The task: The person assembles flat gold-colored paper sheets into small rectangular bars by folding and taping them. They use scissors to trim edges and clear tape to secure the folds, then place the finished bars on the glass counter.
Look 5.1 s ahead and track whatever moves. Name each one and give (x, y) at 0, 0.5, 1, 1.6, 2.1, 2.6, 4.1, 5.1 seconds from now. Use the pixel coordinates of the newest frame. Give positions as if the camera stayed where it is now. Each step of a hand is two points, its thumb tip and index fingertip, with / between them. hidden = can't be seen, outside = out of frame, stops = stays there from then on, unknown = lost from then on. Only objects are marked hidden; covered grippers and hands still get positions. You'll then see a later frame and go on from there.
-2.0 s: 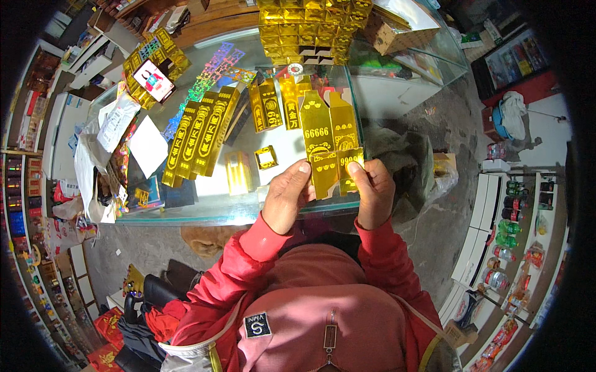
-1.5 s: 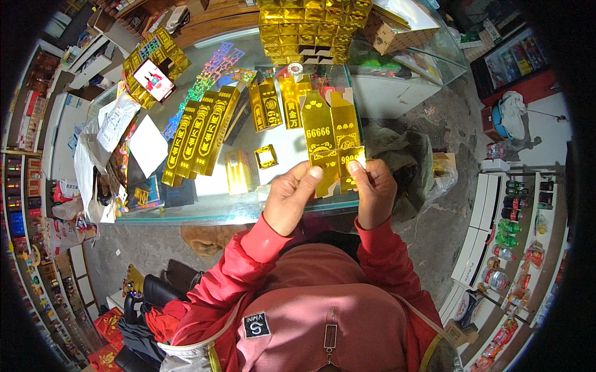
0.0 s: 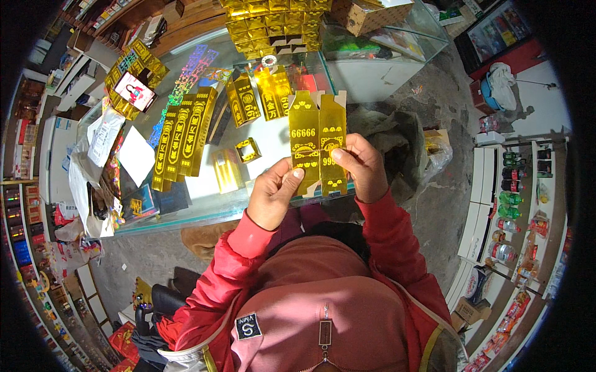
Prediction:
flat gold paper box blank: (318, 126) (314, 134) (308, 127) (304, 124) (330, 151) (299, 143) (293, 142) (295, 125)
short gold paper box piece: (319, 170) (318, 178) (316, 175) (312, 168) (334, 189) (309, 180) (327, 166) (322, 166)
flat gold paper box blank: (243, 100) (243, 100) (243, 100) (243, 100) (243, 100) (243, 100) (255, 102) (234, 115)
left hand: (301, 171)/(310, 160) (298, 157)/(304, 150) (295, 153)/(300, 146) (293, 151)/(298, 144) (317, 174)/(322, 166) (290, 163)/(295, 161) (254, 111)/(231, 104) (230, 123)/(225, 116)
right hand: (337, 153)/(333, 147) (333, 159)/(337, 160) (348, 158)/(329, 150) (335, 157)/(330, 146) (352, 174)/(351, 170) (326, 167)/(324, 160) (344, 152)/(342, 147) (300, 119)/(303, 115)

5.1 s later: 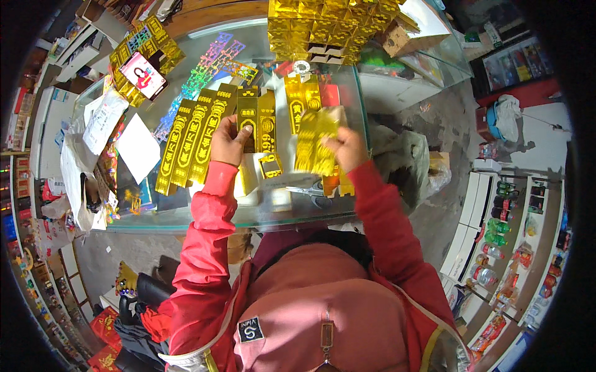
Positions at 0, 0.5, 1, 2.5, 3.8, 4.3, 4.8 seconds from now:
flat gold paper box blank: (319, 140) (337, 100) (335, 102) (335, 100) hidden (346, 104) (346, 104)
flat gold paper box blank: (256, 121) (257, 125) (255, 126) (255, 127) (326, 136) (331, 186) (329, 178)
left hand: (249, 128)/(244, 118) (251, 131)/(246, 123) (249, 132)/(244, 125) (249, 133)/(244, 125) (304, 156)/(299, 121) (325, 213)/(331, 186) (322, 203)/(323, 186)
right hand: (325, 136)/(327, 131) (341, 97)/(348, 101) (338, 100)/(351, 98) (342, 95)/(353, 93) (357, 174)/(337, 146) (341, 216)/(338, 198) (341, 202)/(341, 190)

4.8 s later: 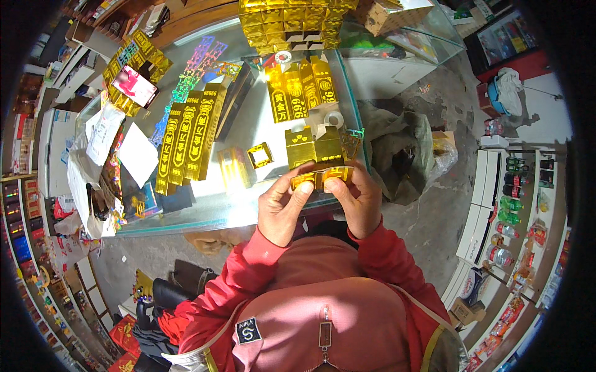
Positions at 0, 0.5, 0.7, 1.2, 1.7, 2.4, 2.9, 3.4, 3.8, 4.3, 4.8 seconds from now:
short gold paper box piece: (331, 166) (331, 166) (331, 166) (331, 166) (373, 177) (337, 179) (338, 184) (335, 181) (336, 180) (338, 170) (339, 172)
flat gold paper box blank: (317, 161) (317, 160) (269, 146) (265, 143) (281, 134) (313, 127) (326, 132) (321, 137) (324, 133) (374, 119) (381, 133)
left hand: (310, 186)/(311, 170) (302, 178)/(302, 176) (261, 164)/(263, 164) (255, 160)/(257, 157) (270, 167)/(278, 149) (309, 184)/(303, 153) (316, 185)/(313, 153) (313, 180)/(311, 150) (314, 179)/(310, 143) (318, 172)/(313, 151) (311, 170)/(302, 153)
right hand: (329, 183)/(329, 172) (334, 179)/(332, 173) (362, 161)/(362, 156) (333, 174)/(335, 149) (381, 154)/(375, 153) (349, 156)/(359, 148) (345, 160)/(362, 143) (347, 152)/(358, 138) (349, 154)/(354, 138) (363, 155)/(359, 148) (357, 169)/(357, 154)

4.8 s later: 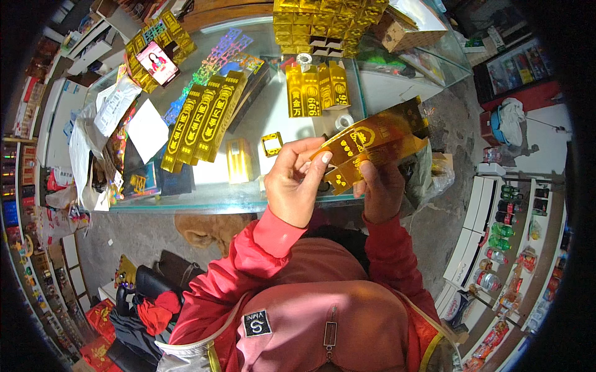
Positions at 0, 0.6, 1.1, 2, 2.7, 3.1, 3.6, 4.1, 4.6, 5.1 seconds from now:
short gold paper box piece: (352, 161) (347, 161) (335, 174) (345, 186) (365, 137) (366, 135) (372, 144) (359, 139) stops
flat gold paper box blank: (391, 133) (387, 130) (355, 131) (344, 133) (360, 157) (360, 155) (370, 164) (355, 156) stops
left hand: (326, 158)/(318, 141) (320, 159)/(315, 148) (320, 156)/(317, 150) (329, 156)/(333, 157) (344, 162)/(340, 142) (345, 159)/(342, 148) (355, 165)/(354, 159) (345, 154)/(343, 151) stops
right hand: (366, 164)/(366, 152) (365, 167)/(364, 155) (357, 167)/(350, 159) (362, 177)/(365, 164) (371, 167)/(371, 151) (372, 164)/(369, 146) (376, 170)/(373, 162) (365, 160)/(360, 159) stops

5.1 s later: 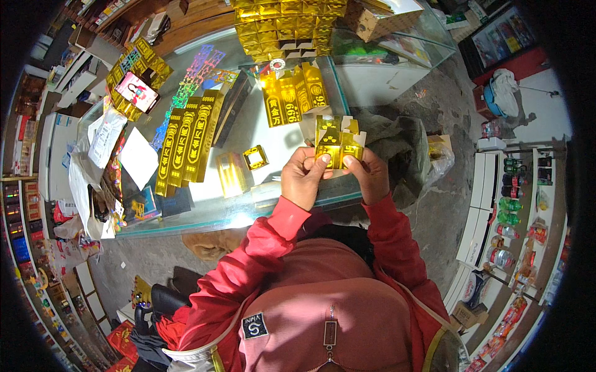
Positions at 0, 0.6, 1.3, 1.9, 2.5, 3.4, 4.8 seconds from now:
short gold paper box piece: (339, 137) (334, 152) (310, 144) (308, 155) hidden hidden (278, 149)
flat gold paper box blank: (339, 153) (330, 162) (254, 148) (283, 133) (296, 137) (296, 139) (276, 167)
left hand: (325, 157)/(324, 154) (300, 157)/(313, 154) (236, 163)/(236, 154) (258, 163)/(245, 134) (280, 161)/(255, 132) (280, 163)/(269, 145) (262, 190)/(262, 189)
right hand: (349, 160)/(344, 155) (344, 168)/(340, 158) (322, 147)/(319, 149) (313, 159)/(307, 147) (312, 150)/(312, 143) (314, 149)/(320, 133) (276, 192)/(272, 189)

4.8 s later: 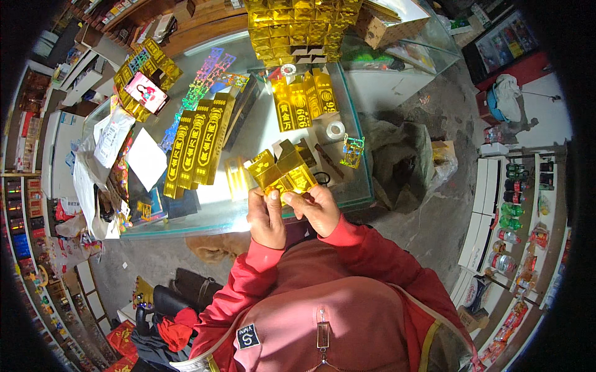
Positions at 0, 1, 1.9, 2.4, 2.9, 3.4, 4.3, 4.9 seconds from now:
flat gold paper box blank: (288, 171) (306, 172) (320, 164) (326, 163) (324, 166) (316, 178) (314, 200) (314, 203)
left hand: (274, 193)/(273, 193) (292, 184)/(291, 181) (308, 186)/(299, 160) (300, 173)/(302, 163) (296, 173)/(305, 171) (310, 185)/(301, 162) (304, 189)/(303, 179) (303, 186)/(304, 182)
right hand: (287, 196)/(283, 193) (317, 187)/(315, 189) (345, 181)/(340, 192) (336, 175)/(334, 170) (334, 181)/(329, 175) (334, 165)/(327, 160) (323, 187)/(323, 181) (322, 188)/(322, 182)

